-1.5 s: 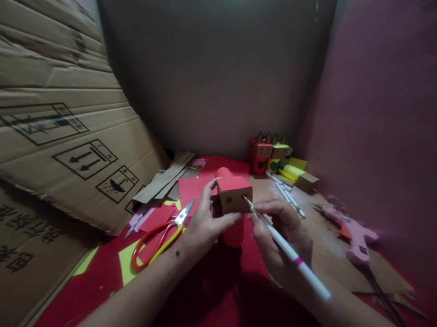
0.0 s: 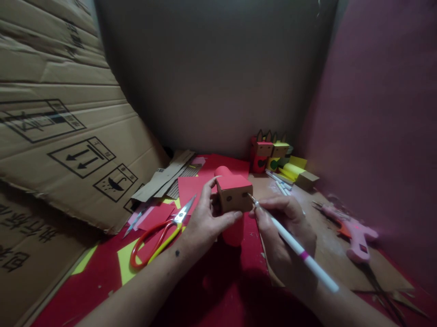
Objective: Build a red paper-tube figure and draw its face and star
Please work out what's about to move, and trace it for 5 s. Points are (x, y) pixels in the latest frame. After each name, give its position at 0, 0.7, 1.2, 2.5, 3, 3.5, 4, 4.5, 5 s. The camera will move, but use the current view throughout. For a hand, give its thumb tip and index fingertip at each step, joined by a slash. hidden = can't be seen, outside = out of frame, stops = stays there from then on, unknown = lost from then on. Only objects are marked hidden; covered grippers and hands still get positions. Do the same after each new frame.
white double-ended marker with magenta band: (292, 243) (295, 243) (292, 244) (290, 246) (292, 246) (296, 246) (297, 245) (298, 245) (301, 250)

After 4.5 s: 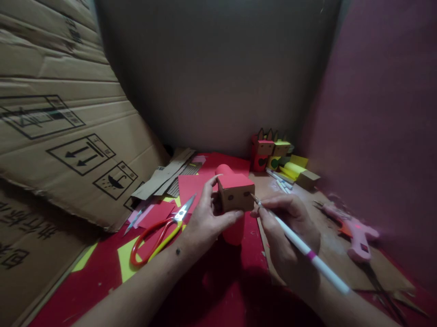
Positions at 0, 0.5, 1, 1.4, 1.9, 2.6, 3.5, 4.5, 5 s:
white double-ended marker with magenta band: (300, 243) (303, 248) (279, 258) (277, 257) (276, 257) (277, 253) (276, 255) (280, 256) (281, 256)
left hand: (248, 208)/(226, 177) (247, 210)/(227, 176) (246, 214)/(226, 177) stops
right hand: (263, 210)/(263, 210) (265, 214)/(265, 211) (249, 228)/(247, 221) (249, 226)/(246, 222) (248, 228)/(246, 225) (248, 226)/(246, 220) (247, 228)/(243, 226) (249, 227)/(246, 226) (251, 226)/(248, 223)

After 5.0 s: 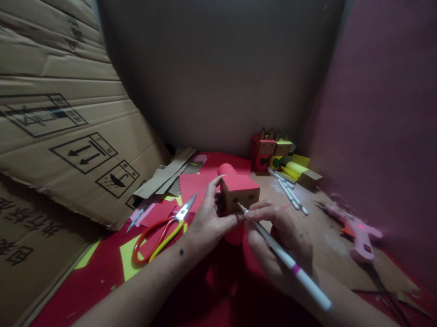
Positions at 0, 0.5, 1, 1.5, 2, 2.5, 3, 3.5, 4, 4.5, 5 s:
red paper-tube figure with cardboard face: (238, 196) (237, 197) (235, 199) (233, 197) (241, 193) (241, 194) (247, 192) (237, 176) (240, 184) (242, 186) (237, 183)
white double-ended marker with magenta band: (283, 256) (303, 243) (284, 216) (283, 212) (279, 204) (276, 204) (277, 202) (312, 197) (277, 225) (278, 229) (288, 220)
left hand: (248, 214)/(230, 178) (246, 210)/(226, 176) (243, 209)/(225, 176) (240, 211)/(224, 174) (246, 211)/(232, 172) (246, 216)/(227, 174) (261, 212)/(238, 173) (246, 188)/(222, 157) (250, 200)/(227, 164) (252, 202)/(229, 166) (248, 195)/(224, 163)
right hand: (253, 225)/(250, 223) (272, 208)/(269, 195) (261, 201)/(265, 185) (266, 194)/(269, 183) (258, 198)/(264, 181) (256, 202)/(261, 185) (259, 202)/(263, 186) (288, 170)/(271, 165) (258, 201)/(256, 196) (256, 206)/(255, 201) (265, 194)/(264, 190)

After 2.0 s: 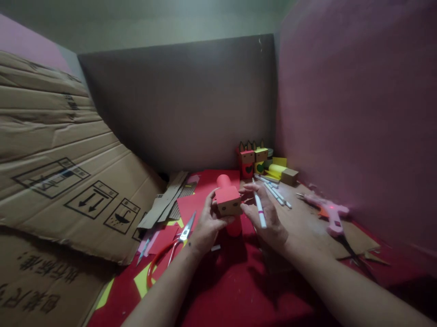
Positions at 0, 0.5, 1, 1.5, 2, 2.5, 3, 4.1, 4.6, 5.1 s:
red paper-tube figure with cardboard face: (229, 203) (230, 204) (234, 201) (224, 190) (227, 196) (229, 198) (225, 196) (228, 199) stops
white double-ended marker with magenta band: (259, 205) (258, 206) (260, 204) (274, 195) (256, 222) (258, 225) (263, 216) (288, 204) (270, 210) (266, 215)
small white marker cap: (216, 248) (216, 248) (216, 248) (216, 248) (216, 248) (216, 248) (216, 248) (216, 248) (230, 234) (240, 232)
left hand: (235, 217)/(220, 188) (238, 222)/(217, 190) (248, 216)/(225, 187) (233, 198)/(210, 176) (237, 208)/(215, 181) (238, 209)/(216, 183) (234, 204)/(212, 181) (221, 240)/(219, 229) (233, 233)/(231, 238) (244, 231)/(242, 235)
right hand: (242, 205)/(244, 190) (243, 209)/(244, 193) (246, 207)/(246, 193) (254, 180)/(242, 178) (241, 207)/(236, 204) (240, 211)/(237, 208) (244, 200)/(242, 197) (267, 193)/(252, 200) (250, 207)/(247, 215) (245, 213)/(239, 220)

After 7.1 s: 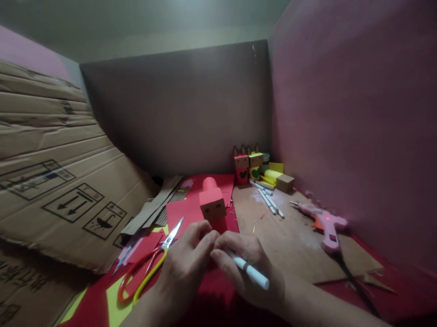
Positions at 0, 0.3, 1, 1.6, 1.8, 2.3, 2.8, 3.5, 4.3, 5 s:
red paper-tube figure with cardboard face: (213, 205) (213, 205) (213, 205) (213, 205) (214, 206) (214, 202) (207, 192) (202, 195) (209, 197) (207, 200)
white double-ended marker with magenta band: (239, 262) (239, 245) (244, 236) (252, 217) (245, 218) (274, 219) (243, 229) (227, 246) (230, 239) (238, 238)
small white marker cap: (258, 277) (260, 246) (264, 224) (260, 229) (253, 228) (291, 241) (261, 253) (236, 271) (242, 259) (252, 259)
left hand: (213, 241)/(218, 238) (213, 244)/(220, 250) (215, 257)/(209, 279) (210, 231)/(209, 216) (226, 225)/(224, 207) (228, 216)/(219, 201) (221, 209)/(216, 195) (215, 215)/(210, 198) (218, 213)/(196, 187) (217, 215)/(196, 186)
right hand: (213, 251)/(215, 265) (213, 237)/(225, 259) (226, 220)/(243, 245) (232, 212)/(237, 206) (227, 220)/(232, 209) (252, 198)/(243, 202) (224, 208)/(216, 201) (216, 226)/(206, 217) (217, 228)/(212, 214) (221, 220)/(217, 210)

